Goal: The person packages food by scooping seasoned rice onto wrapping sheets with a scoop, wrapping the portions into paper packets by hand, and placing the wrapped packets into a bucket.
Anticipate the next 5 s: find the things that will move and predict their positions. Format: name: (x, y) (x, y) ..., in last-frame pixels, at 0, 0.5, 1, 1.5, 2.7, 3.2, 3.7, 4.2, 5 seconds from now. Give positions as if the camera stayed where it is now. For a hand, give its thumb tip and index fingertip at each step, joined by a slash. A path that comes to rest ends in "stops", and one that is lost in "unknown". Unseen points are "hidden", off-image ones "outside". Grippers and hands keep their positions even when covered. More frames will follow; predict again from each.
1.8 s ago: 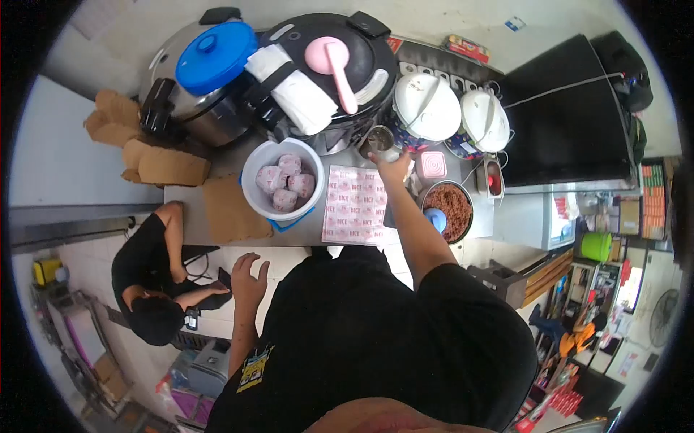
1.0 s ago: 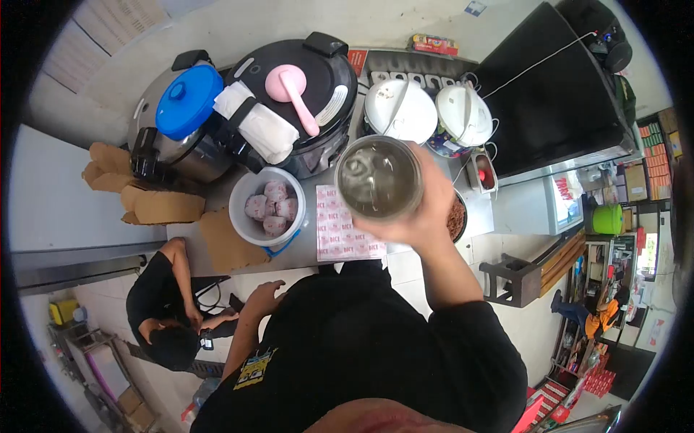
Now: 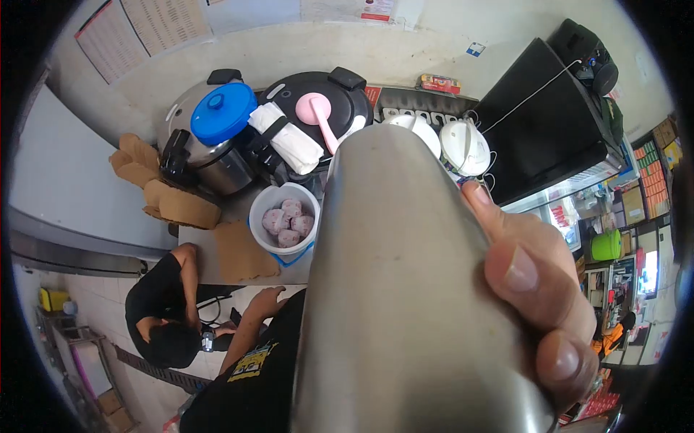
stainless steel tumbler: (412, 292) (426, 316) (473, 331) (502, 329) (374, 185) stops
blue plastic rice scoop: hidden hidden hidden hidden hidden (437, 244) (463, 216) (452, 215) (462, 235)
left hand: (288, 301)/(283, 290) (289, 301)/(287, 298) (291, 301)/(289, 298) (293, 288)/(291, 289) (344, 271)/(331, 275) (345, 270)/(332, 268) (415, 226)/(412, 224) (417, 226)/(416, 223) (410, 238)/(409, 233)
right hand: (416, 386)/(500, 235) outside/(560, 325) outside/(592, 335) (538, 424)/(602, 335) (365, 196)/(385, 184) (433, 272)/(443, 260) (465, 237)/(468, 227) (447, 235)/(456, 226) (462, 255)/(465, 247)

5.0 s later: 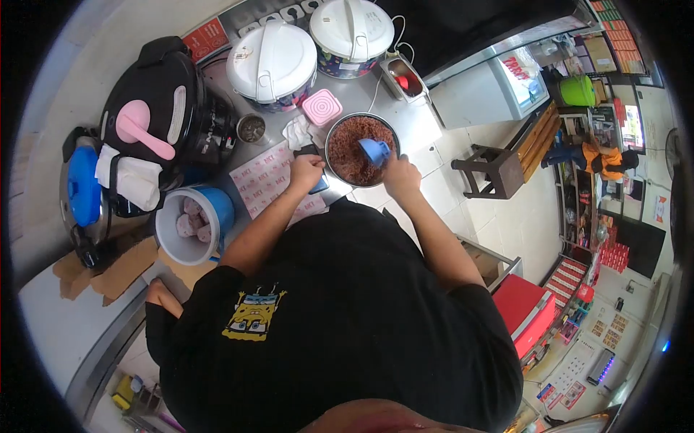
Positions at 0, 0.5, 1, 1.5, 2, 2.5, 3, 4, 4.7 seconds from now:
blue plastic rice scoop: (375, 152) (347, 166) (360, 150) (355, 162) (349, 164) (362, 155) (347, 165) (325, 164) (276, 189)
portion of seasoned rice: hidden hidden hidden hidden hidden hidden hidden (317, 165) (294, 180)
left hand: (323, 164)/(320, 158) (334, 177)/(328, 170) (329, 177)/(325, 173) (330, 175)/(327, 172) (333, 178)/(329, 177) (327, 181)/(326, 180) (333, 180)/(334, 183) (280, 226)/(269, 231) (275, 222)/(276, 225)
right hand: (390, 166)/(393, 153) (362, 174)/(364, 174) (377, 167)/(377, 150) (372, 173)/(373, 172) (366, 167)/(367, 167) (378, 171)/(379, 156) (362, 172)/(363, 172) (346, 179)/(339, 175) (300, 212)/(283, 197)

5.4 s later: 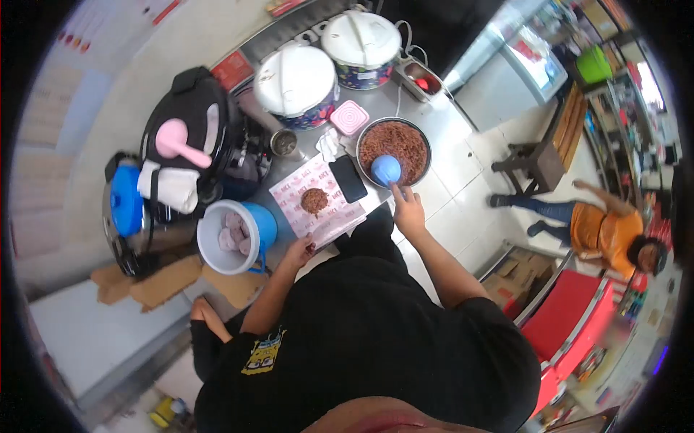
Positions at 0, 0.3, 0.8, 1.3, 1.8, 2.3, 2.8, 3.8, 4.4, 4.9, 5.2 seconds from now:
pink printed wrapping sheet: (316, 202) (317, 200) (314, 200) (312, 209) (318, 221) (326, 219) (315, 207) (307, 230) (315, 224) (317, 221) (312, 227)
left hand: (310, 233)/(310, 237) (305, 230)/(306, 235) (326, 252)/(317, 232) (305, 251)/(307, 239) (288, 234)/(290, 233) (301, 242)/(294, 235) (330, 231)/(326, 225) (326, 227)/(320, 223) (302, 237)/(303, 231) (302, 230)/(300, 223) (309, 243)/(303, 235)
right hand: (401, 204)/(394, 181) (353, 224)/(346, 208) (337, 226)/(335, 225) (348, 227)/(339, 226) (333, 205)/(333, 204) (335, 201)/(338, 205) (304, 201)/(290, 189) (324, 226)/(319, 221) (330, 215)/(328, 212) (327, 214)/(329, 207) (329, 227)/(324, 222)

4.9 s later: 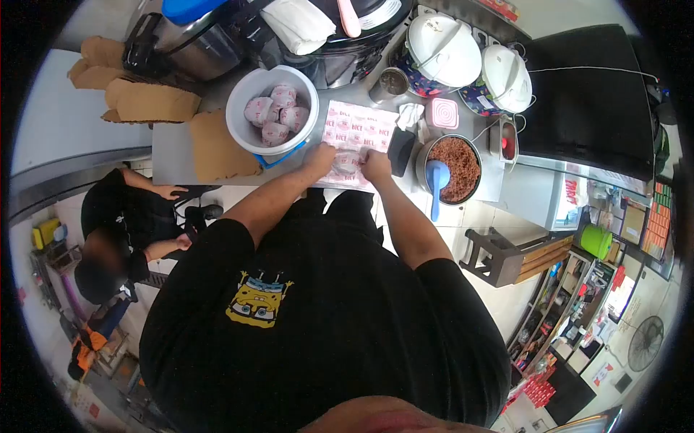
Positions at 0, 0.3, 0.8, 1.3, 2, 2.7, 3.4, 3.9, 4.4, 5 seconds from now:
blue plastic rice scoop: (437, 180) (437, 180) (437, 180) (437, 180) (437, 180) (437, 180) (437, 180) (437, 180) (441, 177) (462, 160)
pink printed wrapping sheet: (347, 162) (344, 165) (347, 160) (353, 154) (263, 184) (278, 193) (289, 114) stops
left hand: (328, 159)/(330, 151) (329, 175)/(329, 165) (342, 159)/(336, 158) (349, 161)/(348, 158) (263, 204)/(248, 177) (291, 209)/(272, 177) (242, 193)/(224, 175) (269, 203)/(259, 201) (348, 193)/(329, 182) (426, 154)/(424, 150)
right hand: (362, 164)/(368, 160) (358, 178)/(359, 170) (356, 159)/(359, 159) (348, 155)/(353, 139) (272, 160)/(249, 161) (277, 185)/(271, 185) (284, 123)/(287, 106) (332, 127)/(345, 126) (437, 208)/(446, 193) (469, 179)/(472, 179)

